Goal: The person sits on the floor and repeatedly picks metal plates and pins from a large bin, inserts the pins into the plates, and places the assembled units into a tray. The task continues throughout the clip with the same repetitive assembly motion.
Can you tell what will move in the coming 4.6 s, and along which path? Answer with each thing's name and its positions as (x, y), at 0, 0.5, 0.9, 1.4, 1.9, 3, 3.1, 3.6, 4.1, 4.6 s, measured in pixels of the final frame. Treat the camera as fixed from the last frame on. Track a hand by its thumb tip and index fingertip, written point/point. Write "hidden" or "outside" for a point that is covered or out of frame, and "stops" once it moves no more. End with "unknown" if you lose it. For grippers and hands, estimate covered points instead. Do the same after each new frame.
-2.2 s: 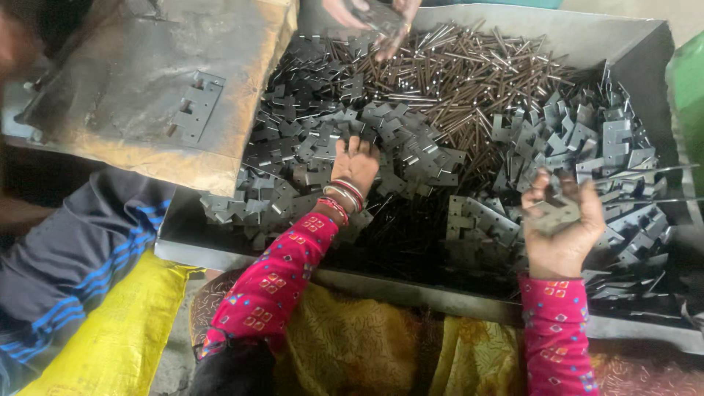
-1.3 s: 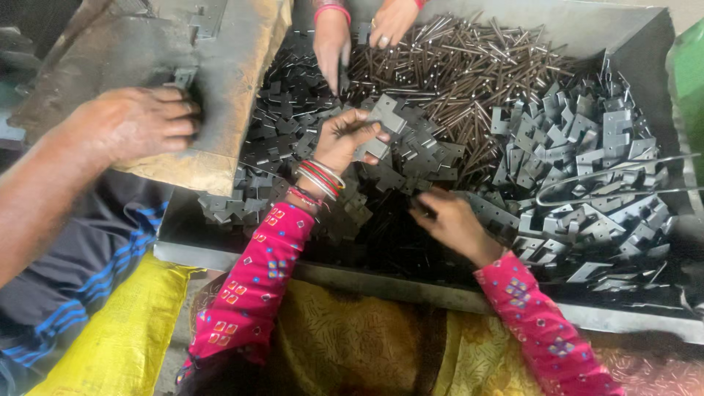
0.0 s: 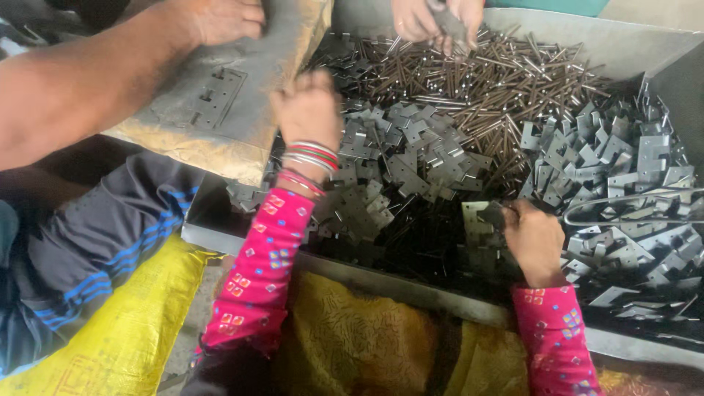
notched steel hinge plate: (481, 221) (588, 210) (443, 207) (551, 179) (426, 218) hidden hidden hidden hidden hidden
notched steel hinge plate: hidden hidden (397, 153) (390, 168) (404, 175) (328, 76) (245, 64) (188, 98) hidden hidden
notched steel hinge plate: hidden hidden hidden hidden hidden hidden hidden (454, 208) (530, 191) (469, 194)
left hand: (325, 97)/(321, 90) (381, 170)/(381, 168) (391, 142)/(389, 138) (400, 142)/(394, 131) (407, 154)/(390, 140) (308, 101)/(311, 83) (241, 89)/(234, 74) (378, 116)/(373, 105) (445, 199)/(450, 190) (415, 128)/(421, 140)
right hand: (505, 208)/(510, 206) (609, 198)/(598, 190) (443, 216)/(442, 209) (565, 199)/(580, 171) (421, 229)/(429, 225) (428, 214)/(441, 197) (433, 218)/(444, 200) (438, 221)/(449, 203) (508, 187)/(512, 185) (481, 202)/(475, 188)

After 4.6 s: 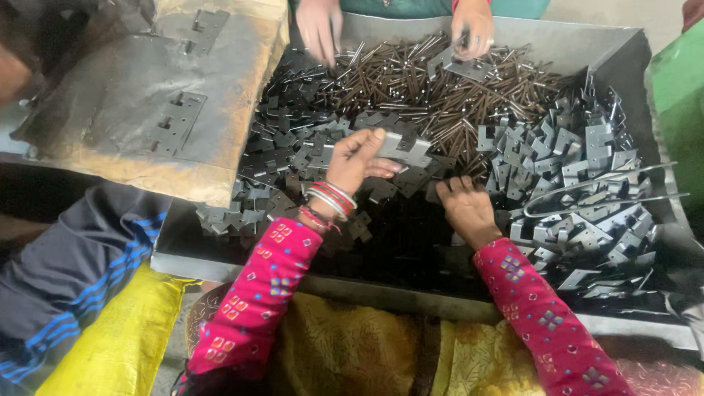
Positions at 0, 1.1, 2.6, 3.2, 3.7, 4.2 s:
notched steel hinge plate: (404, 148) (320, 98) (174, 122) stops
notched steel hinge plate: hidden (472, 209) hidden (383, 235) (459, 213) hidden
notched steel hinge plate: hidden hidden hidden (383, 159) (401, 179) (293, 94)
left hand: (376, 133)/(383, 145) (304, 133)/(304, 114) (365, 216)/(364, 210) (357, 137)/(366, 130) (409, 169)/(414, 173) (281, 117)/(283, 93)
right hand: (449, 199)/(442, 186) (447, 242)/(452, 214) (386, 253)/(391, 246) (387, 246)/(391, 232) (461, 184)/(446, 182) (427, 228)/(439, 211)

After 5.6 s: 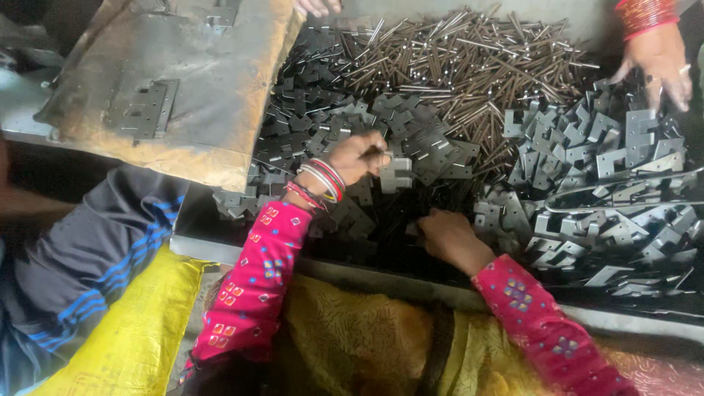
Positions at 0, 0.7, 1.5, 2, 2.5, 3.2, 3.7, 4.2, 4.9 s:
notched steel hinge plate: (394, 173) (384, 149) (440, 167) (381, 117) (213, 66) (190, 100) (190, 100) (190, 100) hidden
notched steel hinge plate: (415, 228) (456, 218) (462, 185) hidden hidden hidden hidden hidden hidden
notched steel hinge plate: hidden hidden hidden (478, 186) (468, 193) (459, 187) (511, 205) hidden hidden
notched steel hinge plate: hidden hidden hidden hidden hidden hidden (396, 144) (423, 178) (311, 69)
left hand: (387, 159)/(383, 153) (384, 136)/(384, 136) (423, 191)/(428, 166) (367, 157)/(371, 128) (218, 89)/(200, 69) (363, 203)/(362, 196) (396, 136)/(394, 134) (409, 190)/(411, 165) (290, 102)/(292, 83)
right hand: (418, 243)/(425, 232) (453, 236)/(457, 225) (455, 208)/(458, 186) (493, 195)/(497, 190) (488, 193)/(487, 190) (449, 197)/(462, 189) (520, 178)/(509, 174) (437, 229)/(449, 215) (520, 193)/(525, 182)

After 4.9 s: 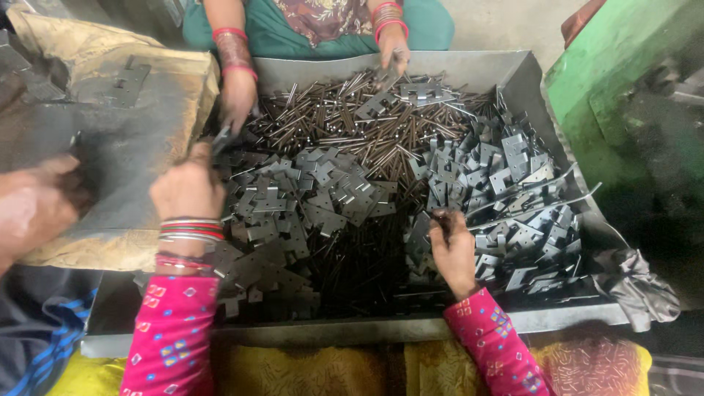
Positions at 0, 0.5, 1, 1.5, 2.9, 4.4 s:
notched steel hinge plate: (223, 140) (95, 167) (75, 190) (75, 190) hidden hidden
notched steel hinge plate: (421, 231) (398, 242) (448, 239) (366, 259) hidden hidden
notched steel hinge plate: hidden hidden hidden (329, 264) (240, 169) (87, 197)
left hand: (207, 172)/(207, 154) (94, 169)/(65, 160) (330, 286)/(327, 280) (329, 244)/(321, 240) (255, 194)/(252, 182) (269, 209)/(269, 205)
right hand: (434, 222)/(437, 212) (422, 230)/(417, 214) (458, 221)/(448, 211) (372, 271)/(379, 262) (395, 311)/(386, 283) (369, 282)/(367, 277)

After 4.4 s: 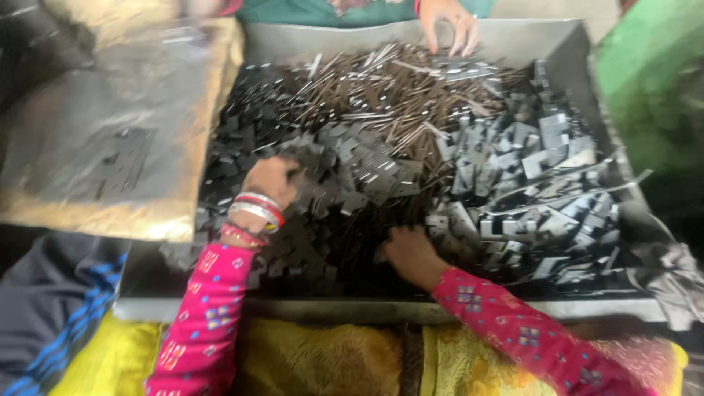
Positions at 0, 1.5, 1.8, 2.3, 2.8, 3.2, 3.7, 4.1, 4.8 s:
notched steel hinge plate: (303, 165) (408, 206) (378, 184) (294, 124) (146, 128) (125, 148) hidden hidden hidden
notched steel hinge plate: hidden hidden (440, 225) (434, 219) (425, 225) (451, 228) (345, 220) (362, 222) hidden
notched steel hinge plate: hidden hidden hidden hidden hidden hidden hidden (323, 156) (374, 178)
left hand: (301, 178)/(301, 174) (393, 231)/(392, 203) (371, 197)/(366, 173) (280, 146)/(286, 132) (145, 143)/(121, 128) (321, 202)/(318, 189) (319, 175)/(320, 161) (314, 163)/(309, 154) (363, 202)/(358, 192)
right hand: (398, 258)/(396, 253) (408, 220)/(399, 208) (422, 280)/(416, 257) (430, 237)/(431, 228) (444, 212)/(448, 213) (458, 201)/(451, 194) (355, 222)/(352, 218) (373, 229)/(372, 216) (390, 213)/(385, 202)

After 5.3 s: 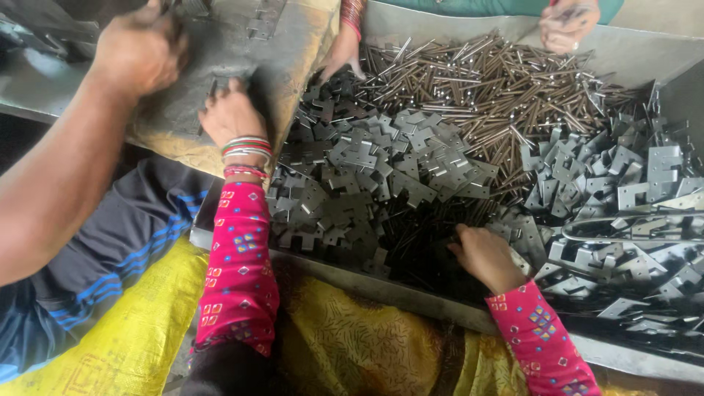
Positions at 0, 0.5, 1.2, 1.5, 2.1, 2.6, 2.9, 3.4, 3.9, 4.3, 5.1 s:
notched steel hinge plate: (229, 84) (244, 105) stops
notched steel hinge plate: hidden hidden (493, 240) (409, 189) (244, 88) (210, 105) stops
notched steel hinge plate: hidden hidden hidden hidden hidden (421, 264) (469, 222) (511, 233) (509, 244) (510, 235) hidden
notched steel hinge plate: hidden hidden hidden hidden hidden hidden hidden (388, 149) (411, 189) (441, 180) (441, 206)
thin metal hinge pin: hidden hidden hidden hidden hidden hidden (438, 248) (482, 238) hidden hidden hidden
left hand: (237, 101)/(231, 84) (294, 104)/(292, 99) (414, 212)/(427, 191) (413, 177)/(414, 167) (219, 86)/(219, 71) (296, 89)/(296, 82) (394, 172)/(394, 166) (390, 162)/(393, 154) (417, 173)/(415, 163) (428, 192)/(442, 166) (438, 209)/(440, 187)
right hand: (450, 247)/(460, 238) (445, 242)/(451, 235) (506, 198)/(483, 207) (430, 279)/(435, 268) (430, 275)/(423, 258) (424, 272)/(424, 256) (454, 231)/(451, 217) (501, 219)/(495, 216) (513, 216)/(503, 209) (505, 216)/(491, 207) (531, 234)/(552, 226)

